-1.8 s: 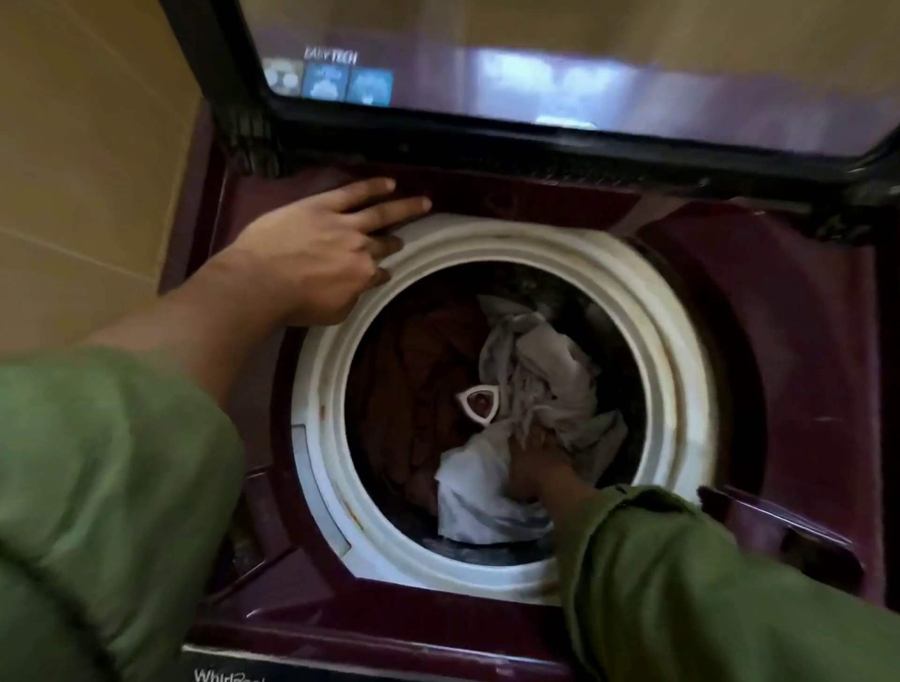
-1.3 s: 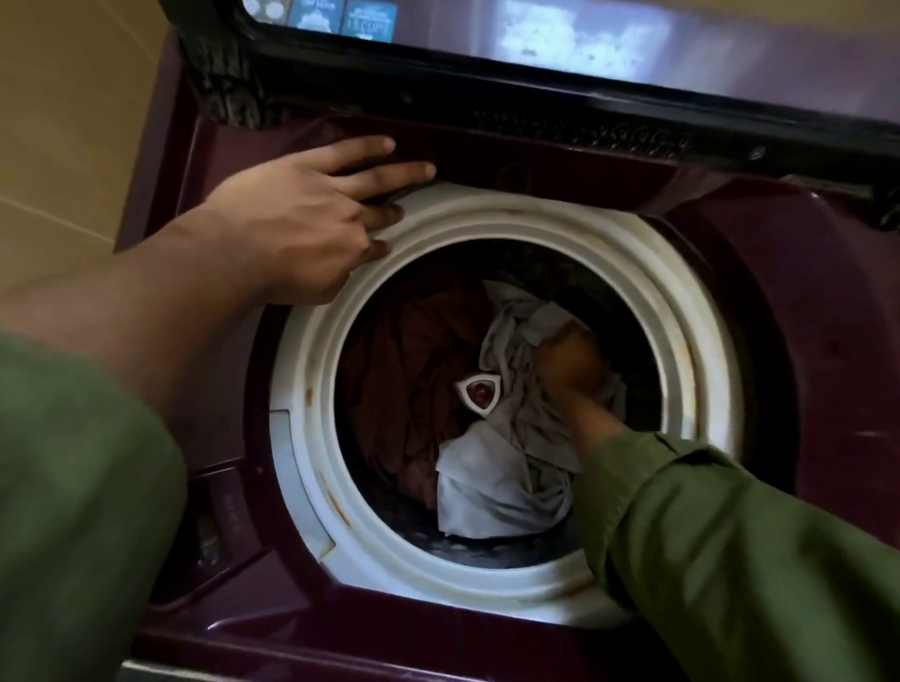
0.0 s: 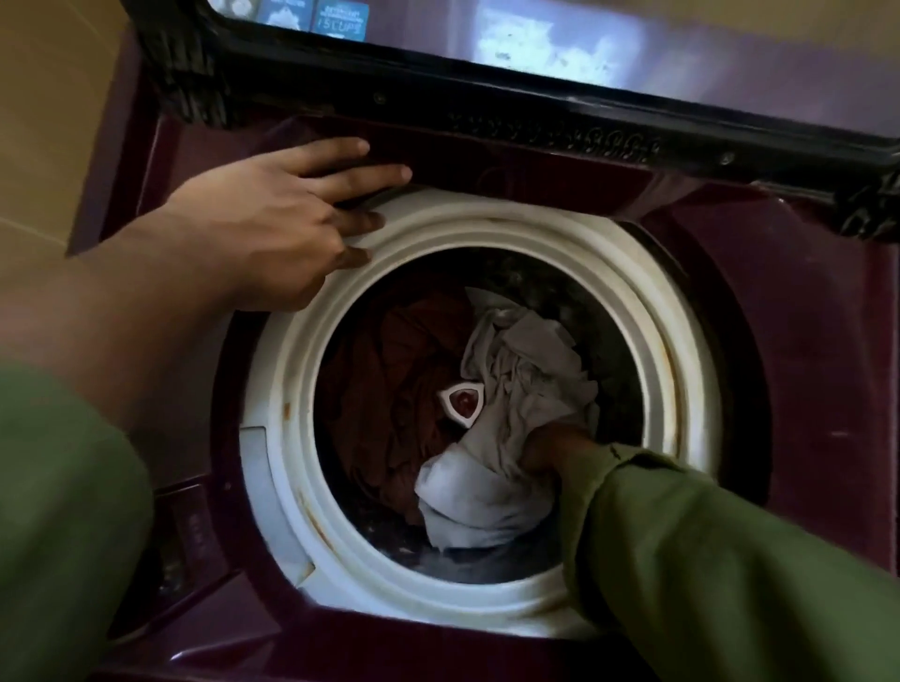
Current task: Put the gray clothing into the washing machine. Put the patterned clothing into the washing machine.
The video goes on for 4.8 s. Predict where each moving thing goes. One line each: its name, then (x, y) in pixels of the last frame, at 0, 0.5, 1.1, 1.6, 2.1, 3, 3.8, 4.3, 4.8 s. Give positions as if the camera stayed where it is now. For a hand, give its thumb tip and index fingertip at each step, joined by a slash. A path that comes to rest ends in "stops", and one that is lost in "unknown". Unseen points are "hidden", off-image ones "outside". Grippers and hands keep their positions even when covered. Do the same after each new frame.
gray garment: hidden (502, 429) (498, 470) (500, 504) (567, 473) (567, 473) hidden hidden hidden
orange, beige and purple patterned cloth: hidden hidden hidden hidden (687, 460) (687, 460) (687, 460) (650, 429) (644, 431)

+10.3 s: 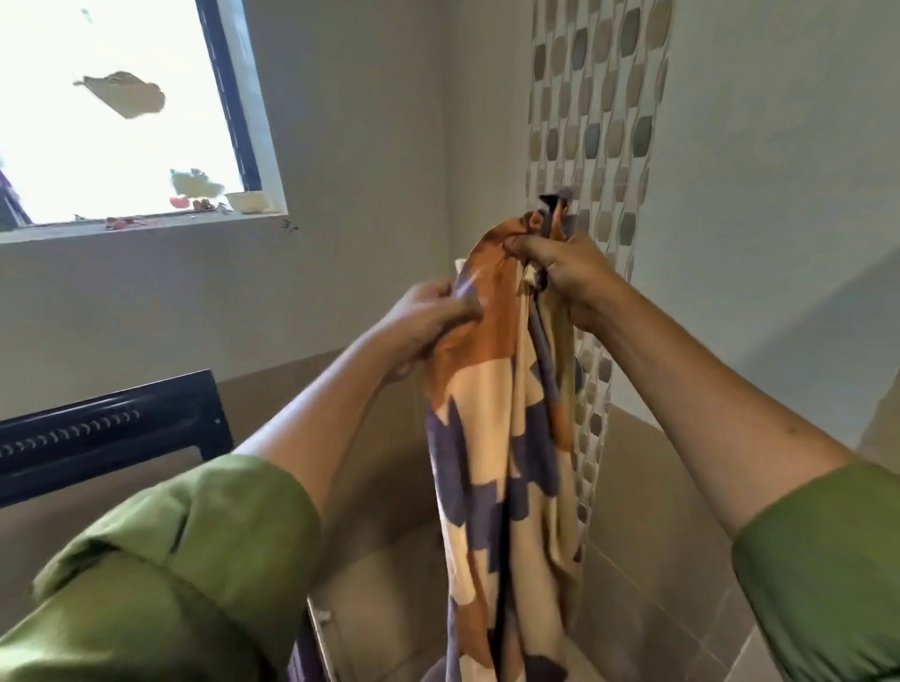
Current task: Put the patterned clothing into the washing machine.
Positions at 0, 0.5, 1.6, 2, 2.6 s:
orange, beige and purple patterned cloth: (503, 457) (528, 457) (493, 460) (495, 464) (491, 478)
left hand: (490, 321)/(482, 324) (475, 472)/(485, 476) (466, 393)/(481, 398) (361, 381)/(358, 401) (479, 405)/(478, 393)
right hand: (508, 243)/(510, 243) (553, 216)/(558, 217) (521, 205)/(530, 200) (612, 216)/(623, 208) (504, 254)/(513, 235)

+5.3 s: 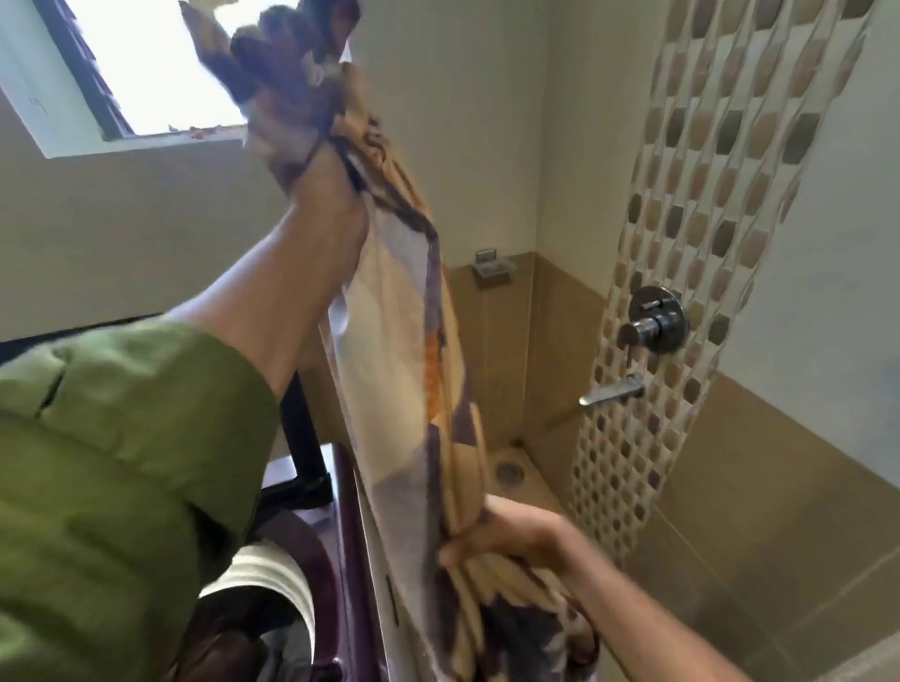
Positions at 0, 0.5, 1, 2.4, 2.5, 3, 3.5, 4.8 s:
orange, beige and purple patterned cloth: hidden (413, 427) (431, 404) (120, 633) (150, 610) (217, 571) (231, 452) (113, 677)

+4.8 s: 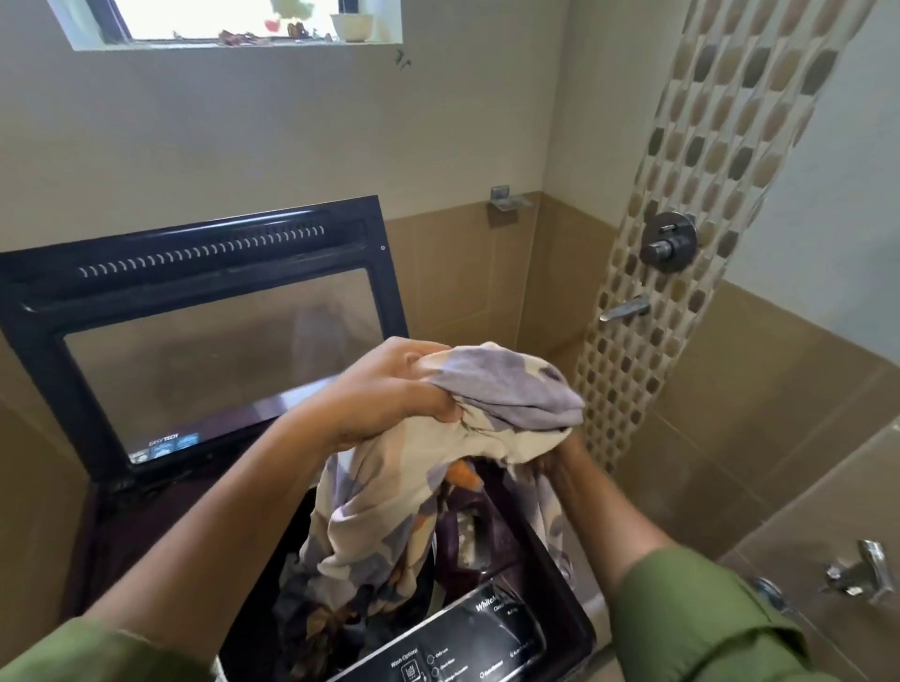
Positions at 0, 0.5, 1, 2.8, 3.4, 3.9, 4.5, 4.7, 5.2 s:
orange, beige and purple patterned cloth: (436, 443) (456, 404) (476, 367) (459, 350) (423, 379) (285, 465) (281, 427) (279, 413) (271, 569)

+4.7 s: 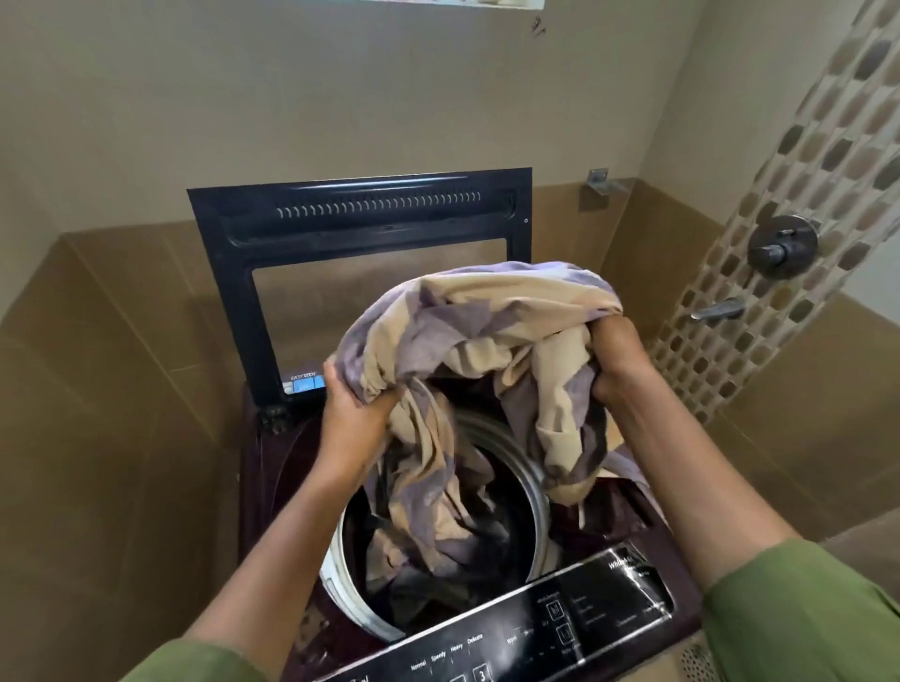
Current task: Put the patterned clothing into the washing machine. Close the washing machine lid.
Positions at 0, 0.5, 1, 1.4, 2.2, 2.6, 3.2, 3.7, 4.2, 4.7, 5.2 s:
orange, beige and purple patterned cloth: (464, 366) (408, 502) (412, 497) (429, 506) (421, 505) (425, 510) (417, 514) (419, 504) (421, 492) (428, 466) (428, 466)
left hand: (407, 388)/(369, 356) (325, 516)/(337, 486) (327, 502)/(329, 471) (326, 505)/(318, 489) (321, 505)/(312, 503) (321, 511)/(312, 506) (323, 510)/(312, 503) (320, 514)/(312, 501) (315, 520)/(316, 503) (358, 295)/(364, 268) (393, 230)/(384, 167)
right hand: (565, 304)/(542, 308) (455, 498)/(449, 481) (409, 512)/(424, 458) (386, 565)/(371, 505) (387, 559)/(372, 535) (405, 561)/(390, 535) (396, 561)/(382, 530) (409, 559)/(388, 527) (407, 512)/(389, 477) (395, 286)/(396, 293) (402, 201)/(411, 164)

